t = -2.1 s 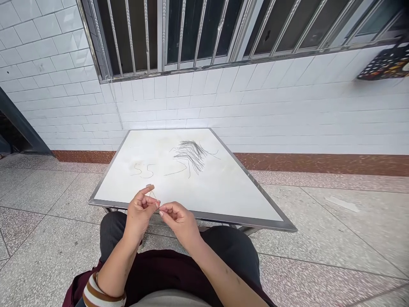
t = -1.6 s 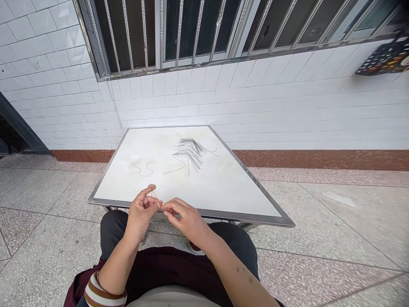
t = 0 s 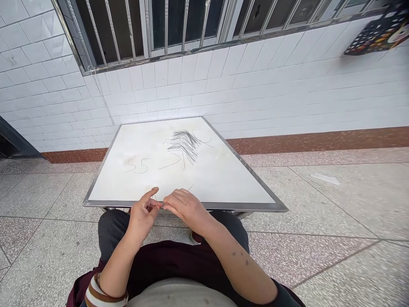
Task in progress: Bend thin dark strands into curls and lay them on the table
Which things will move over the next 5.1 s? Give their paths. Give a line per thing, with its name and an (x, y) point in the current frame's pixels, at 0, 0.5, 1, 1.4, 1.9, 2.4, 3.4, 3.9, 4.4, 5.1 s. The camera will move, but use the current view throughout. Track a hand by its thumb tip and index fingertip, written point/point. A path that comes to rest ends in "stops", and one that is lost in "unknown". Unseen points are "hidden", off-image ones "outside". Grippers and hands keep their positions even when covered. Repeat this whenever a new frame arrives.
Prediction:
thin dark wire strand: (160, 203) (161, 202) (159, 204) (159, 203) (162, 199) (162, 200) (161, 200) (158, 200) (154, 200) (154, 196)
left hand: (160, 207)/(157, 188) (164, 206)/(158, 188) (161, 205)/(157, 187) (161, 206)/(158, 188) (161, 203)/(154, 185) (159, 200)/(150, 183) (158, 197)/(151, 181) (152, 195)/(148, 182) (146, 195)/(141, 180) (150, 199)/(140, 180)
right hand: (166, 204)/(166, 207) (168, 201)/(161, 205) (166, 207)/(161, 211) (165, 205)/(163, 209) (171, 197)/(163, 197) (169, 194)/(163, 193) (173, 187)/(171, 187) (168, 192)/(172, 190) (161, 197)/(157, 197) (165, 192)/(158, 191)

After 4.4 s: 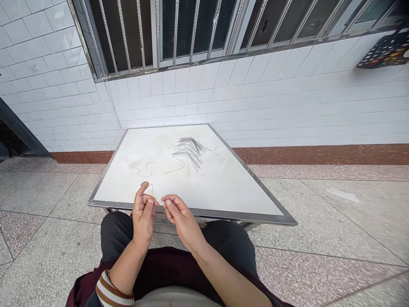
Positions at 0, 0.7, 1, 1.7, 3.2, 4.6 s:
thin dark wire strand: (158, 203) (159, 199) (165, 199) (170, 199) (165, 204) (165, 206)
left hand: (151, 197)/(147, 183) (155, 201)/(146, 183) (165, 207)/(152, 184) (160, 200)/(152, 183) (161, 201)/(154, 186) (160, 204)/(153, 188)
right hand: (166, 200)/(162, 200) (170, 195)/(163, 194) (168, 194)/(167, 196) (175, 197)/(172, 199) (176, 199)/(171, 202) (170, 205)/(167, 209)

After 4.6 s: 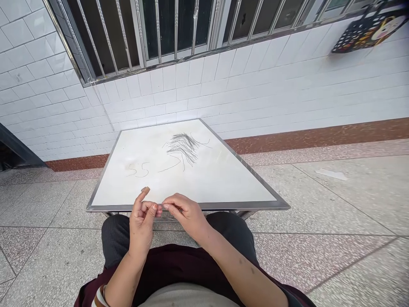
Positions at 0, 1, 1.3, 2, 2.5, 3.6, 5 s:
thin dark wire strand: (161, 205) (162, 205) (163, 204) (160, 208) (159, 208) (153, 207) (149, 209)
left hand: (156, 203)/(147, 188) (154, 202)/(150, 189) (163, 209)/(152, 189) (166, 216)/(159, 200) (164, 216)/(157, 200) (150, 210)/(148, 198) (146, 211)/(141, 198)
right hand: (166, 204)/(163, 208) (167, 205)/(165, 211) (166, 203)/(165, 208) (159, 204)/(161, 209) (158, 204)/(162, 212) (160, 208)/(160, 205) (156, 211)/(156, 215)

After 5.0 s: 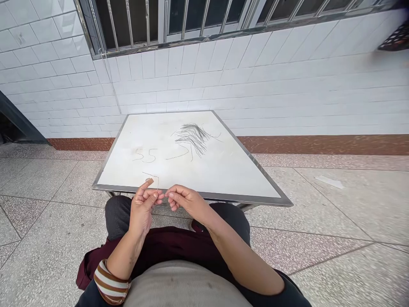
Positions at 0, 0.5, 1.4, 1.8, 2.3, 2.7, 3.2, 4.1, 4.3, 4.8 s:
thin dark wire strand: (160, 190) (165, 187) (167, 192) (168, 190) (170, 188) (169, 188) (164, 192) (163, 195) (162, 198) (163, 203)
left hand: (157, 192)/(152, 180) (167, 198)/(160, 183) (175, 201)/(169, 188) (174, 199)/(170, 188) (172, 199)/(168, 187) (171, 199)/(168, 188) (171, 198)/(165, 183) (172, 201)/(166, 185) stops
right hand: (168, 193)/(166, 197) (171, 188)/(166, 183) (171, 189)/(165, 190) (171, 187)/(166, 187) (178, 183)/(170, 183) (173, 186)/(170, 188) (168, 192)/(164, 194) (168, 196)/(164, 200) (167, 198)/(160, 200) (169, 198)/(161, 198)

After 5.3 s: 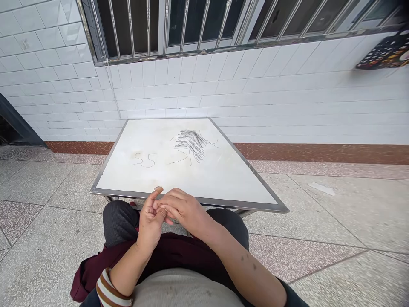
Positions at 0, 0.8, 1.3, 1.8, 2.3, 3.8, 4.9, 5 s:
thin dark wire strand: (161, 209) (165, 212) (169, 206) (169, 201) (167, 200) (163, 191) (169, 194) (168, 194)
left hand: (168, 205)/(161, 188) (168, 207)/(161, 187) (168, 204)/(161, 185) (170, 201)/(160, 183) (169, 199)/(160, 181) (160, 191)/(154, 181) (166, 196)/(158, 183) (165, 196)/(158, 183)
right hand: (164, 204)/(158, 209) (170, 202)/(165, 205) (174, 199)/(169, 202) (174, 196)/(170, 201) (174, 194)/(169, 201) (173, 211)/(166, 185) (175, 193)/(167, 194) (175, 192)/(167, 193)

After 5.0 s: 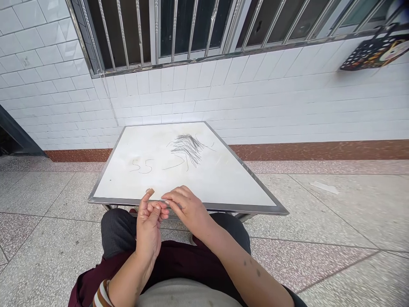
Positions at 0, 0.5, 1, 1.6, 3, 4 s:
thin dark wire strand: (163, 201) (161, 202) (160, 205) (158, 204) (154, 197) (155, 192)
left hand: (160, 203)/(153, 191) (159, 204)/(153, 190) (161, 205)/(155, 190) (159, 204)/(152, 191) (152, 197)/(144, 186) (156, 199)/(147, 187)
right hand: (169, 199)/(162, 200) (167, 201)/(161, 205) (164, 203)/(162, 210) (164, 205)/(160, 211) (168, 220)/(170, 209) (173, 205)/(167, 208)

